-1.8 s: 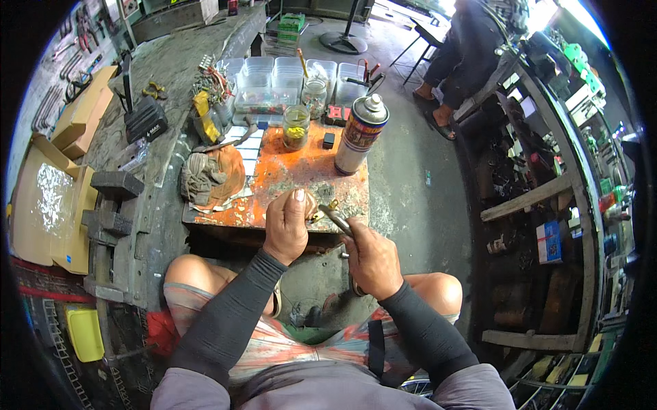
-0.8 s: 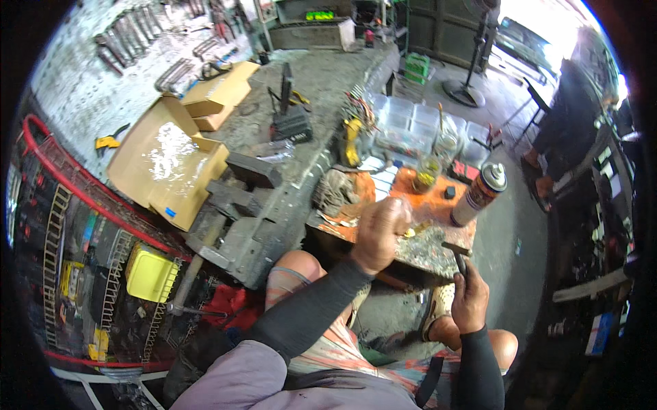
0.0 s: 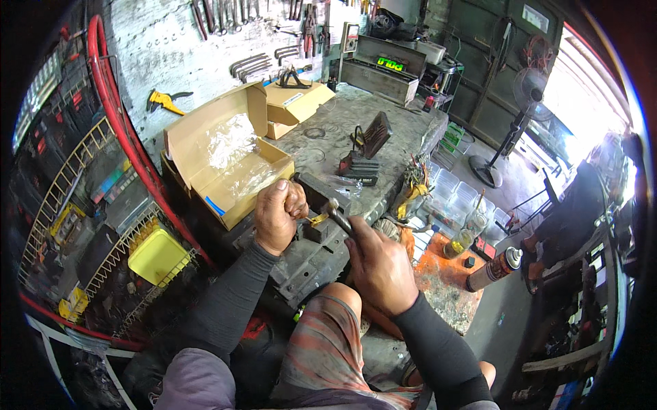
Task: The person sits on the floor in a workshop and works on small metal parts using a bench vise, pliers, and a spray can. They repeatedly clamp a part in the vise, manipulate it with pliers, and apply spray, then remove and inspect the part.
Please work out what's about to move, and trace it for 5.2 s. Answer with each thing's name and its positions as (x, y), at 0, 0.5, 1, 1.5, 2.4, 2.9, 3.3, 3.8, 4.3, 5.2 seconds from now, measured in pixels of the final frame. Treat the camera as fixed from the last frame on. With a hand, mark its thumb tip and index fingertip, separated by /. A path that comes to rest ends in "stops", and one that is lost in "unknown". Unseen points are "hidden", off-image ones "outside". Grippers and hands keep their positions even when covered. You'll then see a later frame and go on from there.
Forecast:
small T-shaped metal hammer: (338, 216) (335, 219) (335, 203) (330, 212) (341, 206) (415, 266) (450, 310) (465, 320) (456, 322) (456, 318)
brass lever with thin rod: (317, 219) (316, 213) (316, 211) (314, 215) (317, 209) (352, 235) (419, 306) (444, 319) (433, 315) (436, 308)
left hand: (280, 178)/(285, 208) (282, 184)/(291, 212) (289, 172)/(294, 201) (287, 171)/(292, 200) (287, 173)/(292, 202) (278, 182)/(284, 209) (377, 243)/(377, 267) (435, 314)/(428, 289) (426, 319)/(417, 318) (428, 312)/(430, 315)
right hand: (351, 243)/(353, 222) (349, 241)/(351, 220) (342, 227)/(349, 207) (340, 233)/(346, 214) (344, 226)/(351, 211) (396, 279)/(398, 278) (440, 306)/(428, 304) (458, 311)/(457, 314) (448, 313)/(445, 316) (449, 312)/(442, 313)

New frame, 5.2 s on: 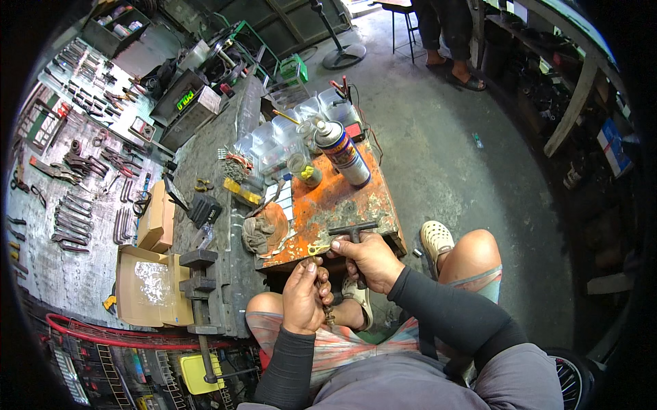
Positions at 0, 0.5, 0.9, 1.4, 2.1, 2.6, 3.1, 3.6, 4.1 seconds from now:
small T-shaped metal hammer: (354, 235) (354, 235) (355, 235) (351, 238) (351, 238) (351, 239) (349, 239) (341, 246) (338, 256)
brass lever with thin rod: (316, 251) (317, 250) (316, 251) (314, 256) (314, 256) (318, 258) (324, 261) (317, 275) (313, 284)
left hand: (310, 263)/(319, 261) (312, 267)/(319, 259) (313, 264)/(317, 257) (314, 264)/(319, 260) (313, 264)/(316, 258) (316, 267)/(309, 256) (323, 274)/(316, 264) (315, 283)/(307, 273) (310, 287)/(301, 282)
right hand: (334, 241)/(333, 246) (336, 241)/(334, 245) (335, 242)/(334, 247) (332, 246)/(332, 250) (331, 245)/(331, 250) (332, 246)/(333, 249) (331, 248)/(332, 250) (322, 259)/(320, 257) (317, 266)/(324, 271)

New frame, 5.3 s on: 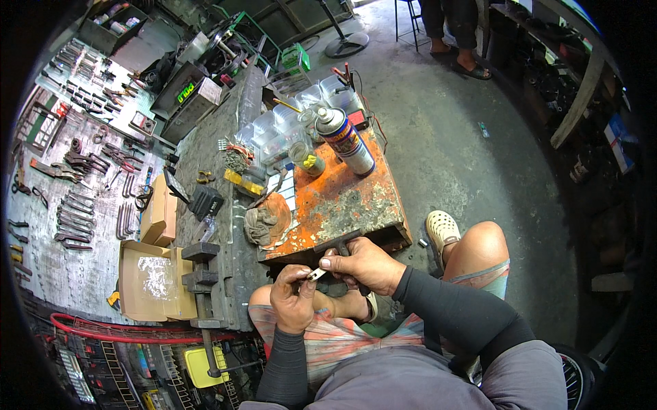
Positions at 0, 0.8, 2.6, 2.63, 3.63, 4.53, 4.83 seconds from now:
small T-shaped metal hammer: (341, 247) (352, 214) stops
brass lever with thin rod: (316, 274) (324, 284) (353, 371) (356, 375) (378, 346) (388, 338) (382, 342)
left hand: (313, 279)/(303, 272) (319, 292)/(312, 274) (322, 380)/(325, 372) (324, 382)/(327, 374) (347, 361)/(351, 364) (365, 356)/(366, 356) (359, 357)/(359, 355)
right hand: (321, 257)/(332, 264) (361, 219)/(362, 219) (356, 373)/(359, 378) (359, 376)/(362, 379) (363, 368)/(367, 346) (365, 341)/(372, 337) (363, 355)/(358, 346)

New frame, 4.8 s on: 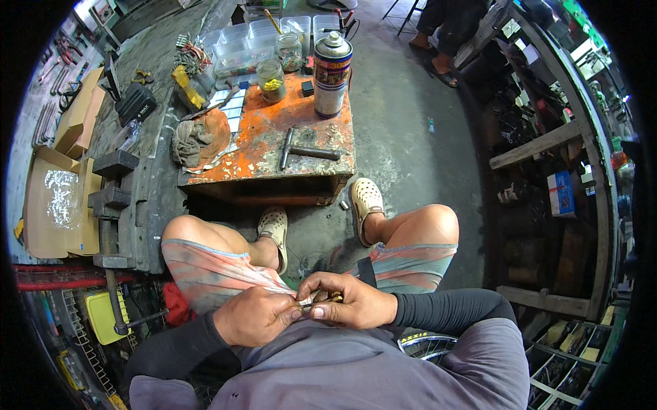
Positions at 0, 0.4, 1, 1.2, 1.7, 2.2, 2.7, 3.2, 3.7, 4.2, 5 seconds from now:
brass lever with thin rod: (326, 298) (328, 316) (311, 318) (310, 317) (305, 332) (305, 311) (297, 318) (288, 323) hidden hidden (287, 328)
left hand: (300, 314)/(295, 312) (294, 330)/(283, 327) (312, 333)/(311, 325) (305, 328)/(299, 319) (300, 339)/(305, 327) (306, 325)/(297, 322) (297, 331)/(298, 326) (289, 331)/(293, 326) (285, 338)/(290, 331) (283, 325)/(286, 321) (281, 332)/(277, 324)
right hand: (309, 312)/(300, 302) (306, 335)/(291, 316) (322, 309)/(305, 313) (314, 315)/(299, 313) (309, 339)/(289, 332) (316, 309)/(299, 306) (300, 309)/(283, 305) (299, 335)/(274, 330) (300, 345)/(273, 347) (297, 321)/(283, 322) (295, 338)/(273, 336)

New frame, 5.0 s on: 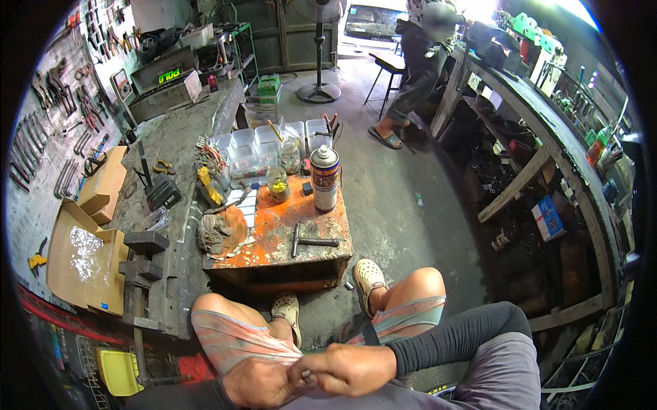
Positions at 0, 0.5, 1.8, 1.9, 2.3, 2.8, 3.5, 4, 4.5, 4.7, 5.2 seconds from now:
brass lever with thin rod: (308, 375) (317, 355) (320, 351) (320, 349) (319, 331) (323, 325) (319, 348) (319, 347) (318, 345) (314, 323) (314, 318)
left hand: (303, 382)/(299, 377) (296, 362)/(290, 356) (301, 358)/(291, 358) (301, 360)/(292, 362) (301, 353)/(303, 371) (306, 346)/(310, 349) (284, 334)/(291, 324) (287, 330)/(293, 323) (292, 333)/(297, 323) (312, 335)/(309, 318) (305, 320)/(311, 318)
right hand: (316, 378)/(298, 378) (320, 351)/(308, 350) (327, 343)/(337, 365) (327, 340)/(339, 364) (327, 323)/(334, 343) (332, 318)/(331, 339) (328, 350)/(318, 337) (328, 348)/(322, 336) (327, 347)/(320, 333) (322, 325)/(318, 330) (323, 309)/(320, 325)

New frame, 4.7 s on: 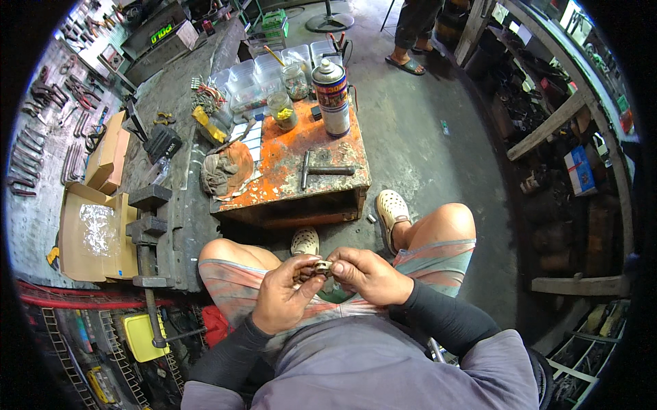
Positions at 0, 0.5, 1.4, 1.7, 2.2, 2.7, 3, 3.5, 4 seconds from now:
small T-shaped metal hammer: (321, 170) (321, 170) (321, 170) (321, 170) (321, 170) (321, 170) (321, 170) (321, 170) (298, 167)
brass lever with thin rod: (322, 266) (323, 260) (324, 253) (334, 224) (312, 188) (309, 192) (310, 190) (308, 190) (324, 225)
dark strip of sandpaper: (241, 136) (241, 136) (241, 136) (241, 136) (241, 136) (233, 143) (239, 150) (332, 154) (318, 173)
left hand: (320, 280)/(317, 261) (313, 262)/(320, 260) (319, 256)/(319, 252) (332, 228)/(330, 223) (302, 176)/(298, 175) (303, 180)/(298, 180) (302, 182)/(298, 178) (300, 191)/(299, 186) (317, 222)/(316, 217)
right hand: (330, 269)/(328, 274) (333, 249)/(330, 267) (333, 251)/(332, 267) (339, 228)/(336, 241) (317, 185)/(323, 183) (245, 145)/(237, 137) (250, 144)/(245, 140) (337, 151)/(335, 146) (320, 174)/(330, 168)

